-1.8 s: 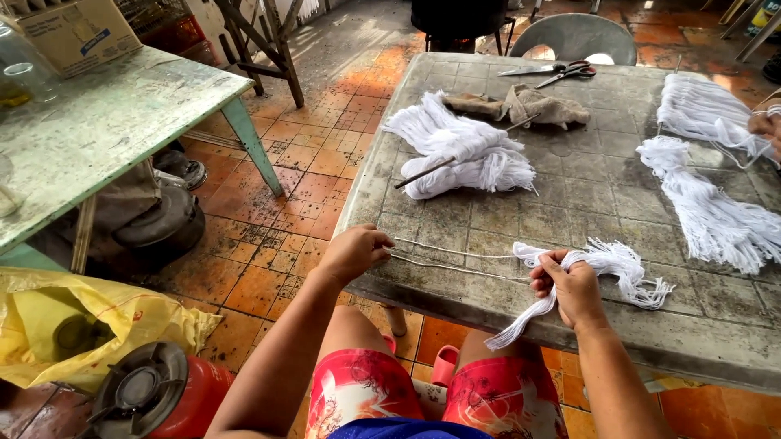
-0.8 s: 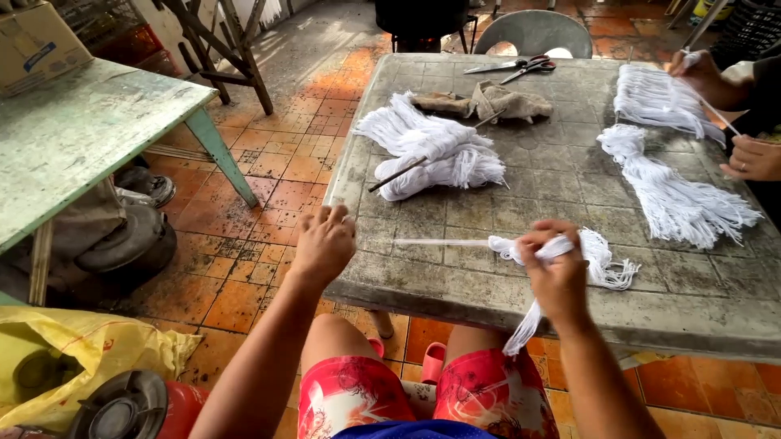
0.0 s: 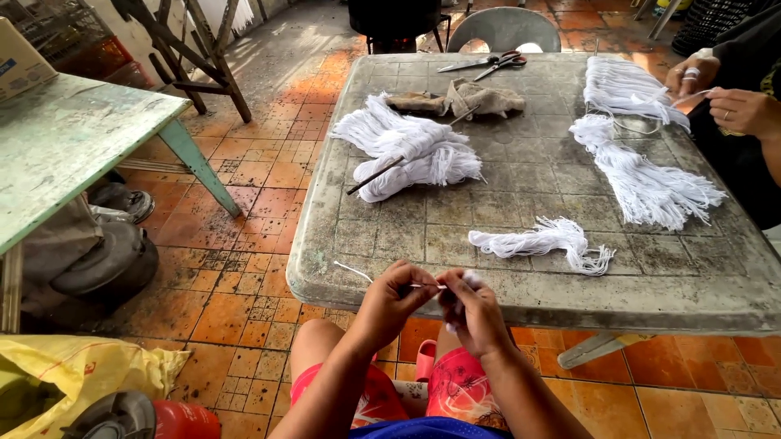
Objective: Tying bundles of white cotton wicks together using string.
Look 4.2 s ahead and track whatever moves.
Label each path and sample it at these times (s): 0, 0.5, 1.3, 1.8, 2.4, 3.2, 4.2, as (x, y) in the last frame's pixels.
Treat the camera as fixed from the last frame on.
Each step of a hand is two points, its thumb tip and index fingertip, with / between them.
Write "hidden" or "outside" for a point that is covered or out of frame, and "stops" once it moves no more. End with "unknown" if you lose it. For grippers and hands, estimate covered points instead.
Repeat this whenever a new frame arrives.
knotted bundle of white wicks: (467, 285) (463, 288) (455, 305) (553, 288) (593, 259) (468, 256) (485, 283)
single white string: (421, 285) (429, 279) (442, 290) hidden hidden hidden hidden
single white string: hidden hidden hidden hidden hidden (347, 272) (403, 243)
left hand: (437, 289)/(435, 287) (423, 279)/(422, 275) (429, 288)/(427, 290) (475, 296)/(469, 302) (492, 236)/(491, 235) (423, 249)/(426, 253) (324, 232)/(319, 229)
right hand: (445, 279)/(442, 286) (438, 285)/(434, 287) (463, 288)/(460, 295) (664, 238)/(655, 211) (546, 246)/(552, 235) (438, 260)/(436, 227) (500, 231)/(497, 234)

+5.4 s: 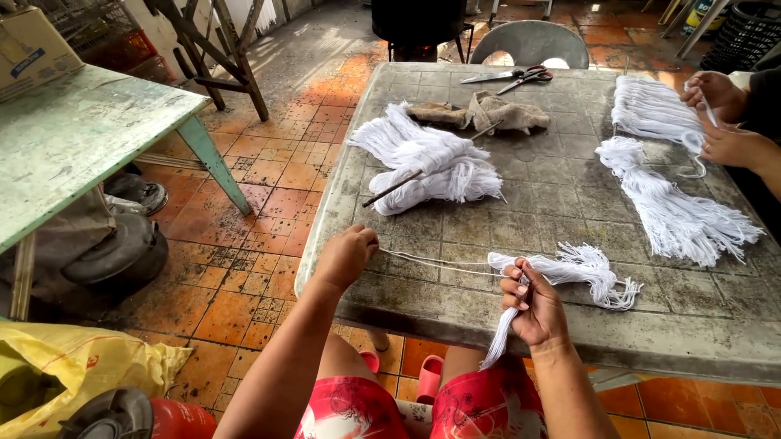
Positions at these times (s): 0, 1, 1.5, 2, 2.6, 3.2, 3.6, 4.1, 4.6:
knotted bundle of white wicks: (510, 312) (514, 309) (510, 314) (533, 312) (488, 336) (490, 333) (503, 339) (475, 356) (606, 338)
single white string: (439, 262) (452, 234) (456, 258) (450, 282) (442, 322) (450, 314) (456, 327) (462, 333) hidden
left hand: (377, 245)/(373, 246) (399, 235)/(398, 233) (414, 269)/(409, 264) (352, 266)/(349, 265) (447, 328)/(446, 324) (445, 316)/(443, 314) (452, 332)/(449, 328) (455, 330)/(454, 330) (494, 318)/(492, 320)
right hand: (525, 266)/(523, 264) (531, 266)/(529, 267) (533, 267)/(528, 267) (506, 294)/(503, 299) (457, 327)/(455, 328) (461, 330)/(457, 331) (467, 331)/(467, 329) (491, 342)/(470, 354) (725, 304)/(735, 266)

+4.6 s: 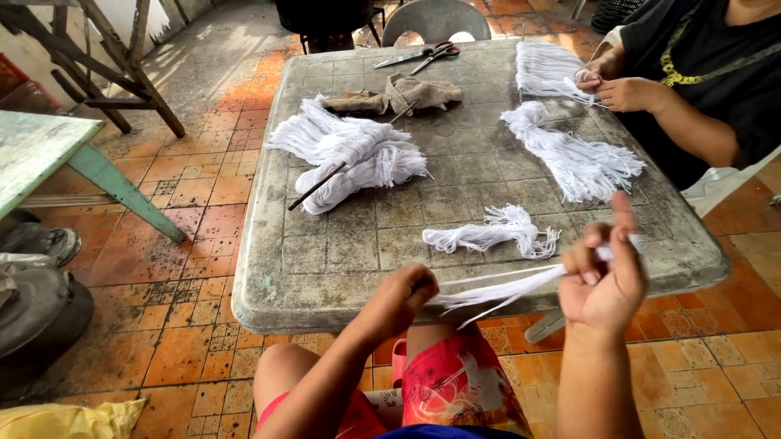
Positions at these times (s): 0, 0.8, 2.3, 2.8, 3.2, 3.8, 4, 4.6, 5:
knotted bundle of white wicks: (531, 282) (531, 254) hidden hidden (483, 289) (430, 305) (451, 270) stops
single white string: hidden (398, 216) (192, 278) (252, 271) (299, 265) (364, 258) (359, 266) (372, 271) (352, 270)
left hand: (435, 288)/(434, 289) (363, 209)/(371, 210) (131, 270)/(132, 275) (291, 91)/(297, 89) (363, 200)/(358, 196) (314, 268)/(323, 274) (285, 267)/(292, 273) (306, 264)/(302, 266) (274, 267)/(272, 271)
right hand: (614, 229)/(618, 194) (485, 241)/(483, 236) unknown

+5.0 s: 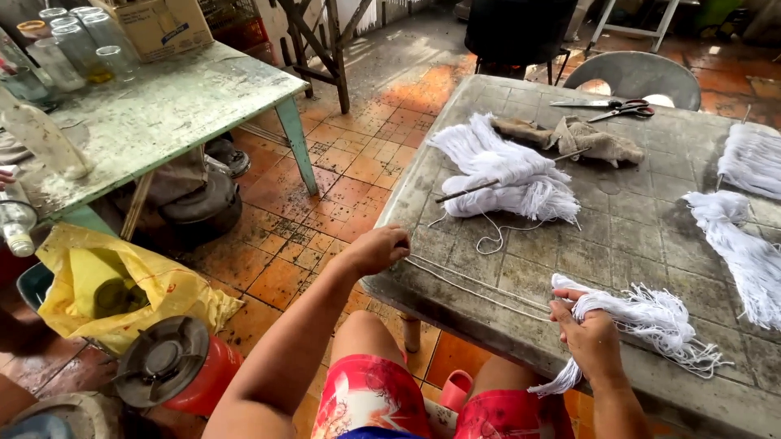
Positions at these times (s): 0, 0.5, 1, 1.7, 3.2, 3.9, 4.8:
knotted bundle of white wicks: (578, 335) (590, 336) (594, 332) (630, 364) (533, 320) hidden (545, 307)
single white string: (476, 287) (491, 282) (503, 322) (563, 319) (513, 301) hidden hidden
single white string: (491, 240) (491, 240) (491, 240) (491, 240) (491, 240) (491, 240) (514, 263)
left hand: (410, 253)/(406, 255) (412, 260)/(411, 250) (489, 282)/(494, 279) (561, 324)/(552, 324) (499, 299)/(497, 297) (475, 238)/(470, 239) (524, 266)/(513, 264)
right hand: (555, 306)/(553, 299) (586, 299)/(585, 281) (551, 320)/(564, 295) (574, 333)/(625, 301) (551, 297)/(539, 313) unknown

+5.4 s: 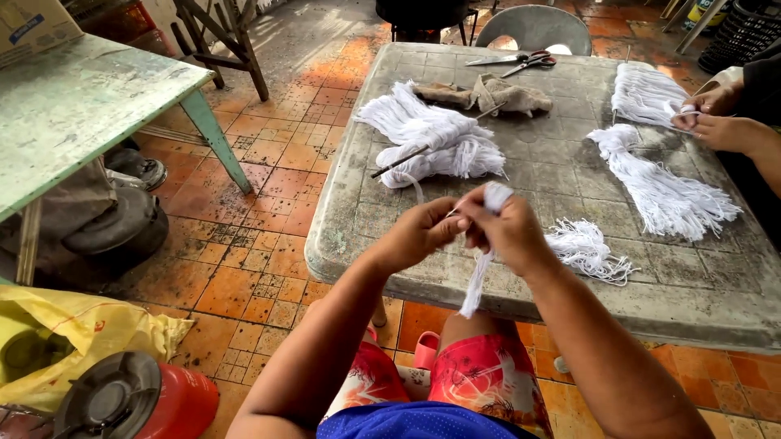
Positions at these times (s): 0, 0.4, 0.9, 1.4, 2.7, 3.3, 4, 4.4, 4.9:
knotted bundle of white wicks: (484, 244) (511, 282) (514, 285) (490, 276) (483, 287) (469, 300) (475, 292) (484, 308) (564, 241)
single white string: (449, 215) (427, 246) (447, 254) (402, 243) (440, 277) (442, 279) (452, 283) hidden hidden
left hand: (460, 216)/(471, 208) (354, 225)/(350, 229) (403, 264)/(399, 261) (341, 217)/(338, 216) (442, 283)/(439, 283) (436, 280)/(436, 273) (442, 288)/(440, 290) (458, 292)/(457, 295) (488, 239)/(487, 241)
right hand: (462, 210)/(460, 213) (513, 245)/(507, 251) (521, 248)/(513, 250) (460, 263)/(459, 267) (457, 281)/(455, 281) (452, 289)/(445, 290) (471, 280)/(467, 292) (484, 319)/(481, 313) (541, 252)/(543, 237)

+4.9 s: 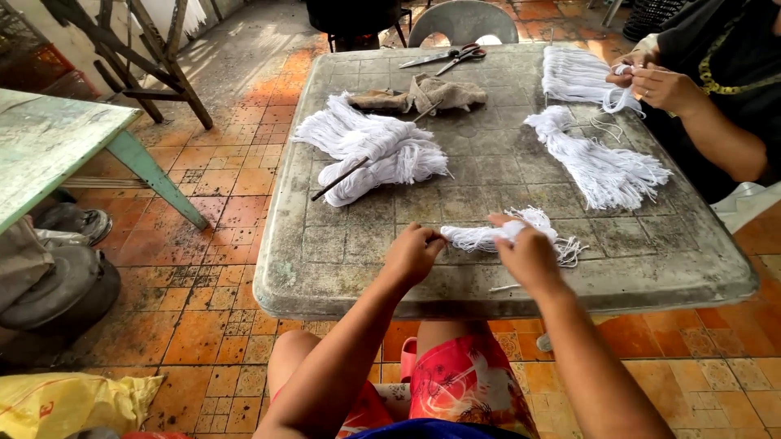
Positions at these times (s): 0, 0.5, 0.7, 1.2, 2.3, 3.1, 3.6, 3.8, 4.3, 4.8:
knotted bundle of white wicks: (512, 232) (498, 244) (502, 240) (458, 248) (471, 275) (492, 270) (423, 300) (434, 298) (403, 329) (440, 282)
single white string: hidden hidden (401, 212) (394, 249) (388, 255) (382, 237) (332, 283) (399, 284) (385, 284) (402, 286)
left hand: (442, 241)/(442, 243) (444, 237)/(440, 238) (358, 200)/(365, 206) (360, 250)/(363, 247) (338, 300)/(334, 299) (315, 252)/(313, 250) (397, 284)/(403, 264) (400, 287)/(400, 279) (396, 283)/(396, 286) (398, 290)/(394, 292)
right hand: (493, 246)/(493, 230) (474, 246)/(486, 244) (480, 242)/(486, 240) (421, 258)/(423, 241) (463, 235)/(464, 236) (495, 227)/(505, 210) (393, 292)/(396, 264) (407, 285)/(423, 251) (401, 288)/(394, 291) (408, 285)/(407, 284)

